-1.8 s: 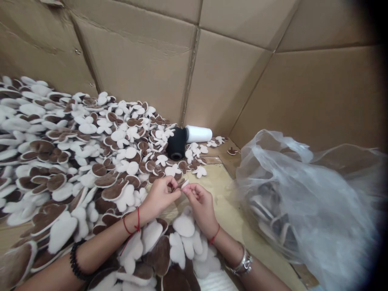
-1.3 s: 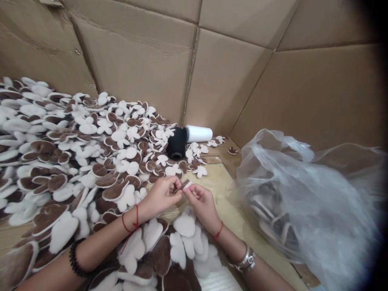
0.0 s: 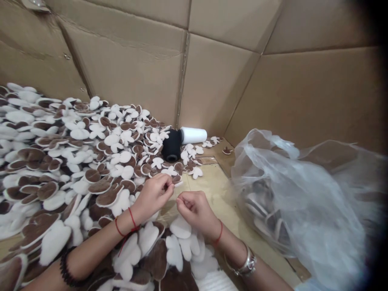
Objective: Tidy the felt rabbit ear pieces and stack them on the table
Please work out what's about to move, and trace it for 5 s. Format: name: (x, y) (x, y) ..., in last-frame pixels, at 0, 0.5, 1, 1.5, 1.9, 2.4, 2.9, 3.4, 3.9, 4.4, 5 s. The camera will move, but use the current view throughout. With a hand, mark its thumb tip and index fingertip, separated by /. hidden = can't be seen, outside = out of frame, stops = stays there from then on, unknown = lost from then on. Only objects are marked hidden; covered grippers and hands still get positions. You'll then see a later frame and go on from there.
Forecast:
brown and white felt rabbit piece: (176, 184) (177, 188) (174, 180) (179, 189) (181, 194) (184, 185) (180, 190) (181, 186) (181, 189) (182, 194) hidden
left hand: (173, 185)/(171, 192) (174, 191)/(173, 196) (171, 184)/(168, 190) (177, 188)/(172, 193) (184, 193)/(176, 198) (182, 187)/(178, 187) (181, 184)/(177, 190) (184, 190)/(178, 190) (185, 186)/(177, 195) (185, 188)/(172, 197) (190, 231)/(186, 216)
right hand: (179, 203)/(187, 212) (178, 203)/(184, 210) (177, 204)/(184, 211) (182, 201)/(187, 205) (183, 191)/(197, 202) (188, 184)/(191, 196) (187, 187)/(186, 195) (181, 190)/(190, 199) (182, 192)/(188, 198) (183, 189)/(193, 197) (205, 167)/(198, 173)

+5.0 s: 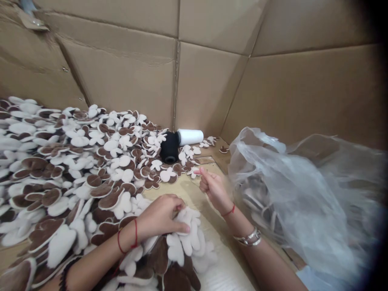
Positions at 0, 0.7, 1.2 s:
left hand: (189, 227)/(186, 213) (167, 196)/(168, 190) outside/(124, 265)
right hand: (200, 166)/(195, 173) (182, 184)/(182, 191) (193, 196)/(192, 200)

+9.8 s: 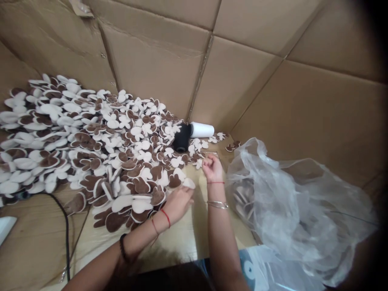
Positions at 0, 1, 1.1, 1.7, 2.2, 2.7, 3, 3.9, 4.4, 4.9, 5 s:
brown and white felt rabbit piece: hidden (188, 196) (188, 191) (188, 190) (191, 186) (191, 184) (192, 184) (194, 187) (189, 182) (189, 177) (194, 196)
left hand: (195, 202)/(197, 197) (185, 194)/(191, 193) (188, 194)/(190, 188) (187, 192)/(189, 191) (186, 186)/(190, 186) (187, 185)/(188, 186) (190, 184)/(190, 186) (192, 188)/(192, 191) (190, 184)/(191, 186) (189, 180)/(191, 183) (192, 191)/(192, 193)
right hand: (207, 153)/(211, 159) (200, 180)/(198, 185) (199, 181)/(198, 188) (192, 187)/(189, 195) (199, 182)/(195, 187) (192, 186)/(190, 193) (193, 184)/(192, 192) (194, 183)/(196, 191) (192, 187)/(196, 195) (192, 193)/(196, 199) (194, 191)/(199, 197)

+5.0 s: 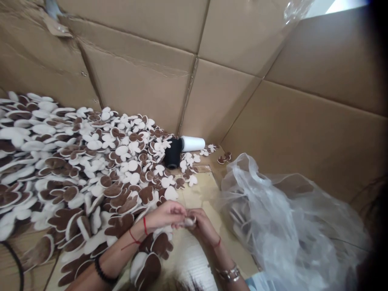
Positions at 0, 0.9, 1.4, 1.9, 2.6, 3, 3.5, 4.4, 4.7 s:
brown and white felt rabbit piece: (188, 221) (193, 218) (179, 199) (195, 181) (213, 160) stops
brown and white felt rabbit piece: hidden hidden hidden (164, 207) (184, 211) (182, 209) (183, 207) (183, 208) (184, 205)
left hand: (184, 217)/(185, 219) (188, 213)/(187, 212) (181, 197)/(178, 200) (165, 199)/(168, 194) (183, 211)/(189, 210) (177, 211)/(180, 215) (183, 212)/(181, 209) (180, 209)/(179, 209) (180, 208)/(179, 208)
right hand: (188, 215)/(193, 223) (199, 195)/(207, 211) (182, 196)/(186, 205) (204, 172)/(196, 178) (193, 192)/(189, 199) (186, 205)/(185, 213) (186, 206)/(188, 216) (185, 207)/(182, 214) (186, 201)/(184, 208)

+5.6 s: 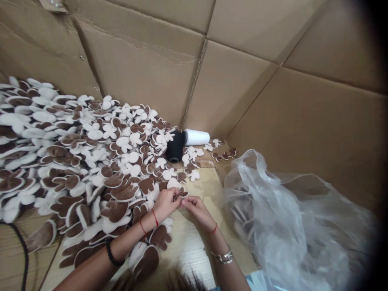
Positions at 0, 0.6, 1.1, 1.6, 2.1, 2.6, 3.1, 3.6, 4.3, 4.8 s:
left hand: (179, 197)/(178, 199) (180, 196)/(176, 198) (185, 195)/(182, 197) (184, 193)/(180, 199) (178, 196)/(179, 199) (177, 194)/(177, 197) (179, 196)/(178, 200) (181, 198)/(179, 203) (185, 195)/(181, 200) (182, 194)/(180, 186)
right hand: (180, 201)/(181, 208) (183, 195)/(183, 202) (185, 195)/(187, 203) (184, 198)/(184, 205) (181, 202)/(184, 210) (180, 208)/(184, 215) (180, 208)/(185, 215) (183, 204)/(189, 212) (182, 194)/(189, 208) (191, 190)/(188, 198)

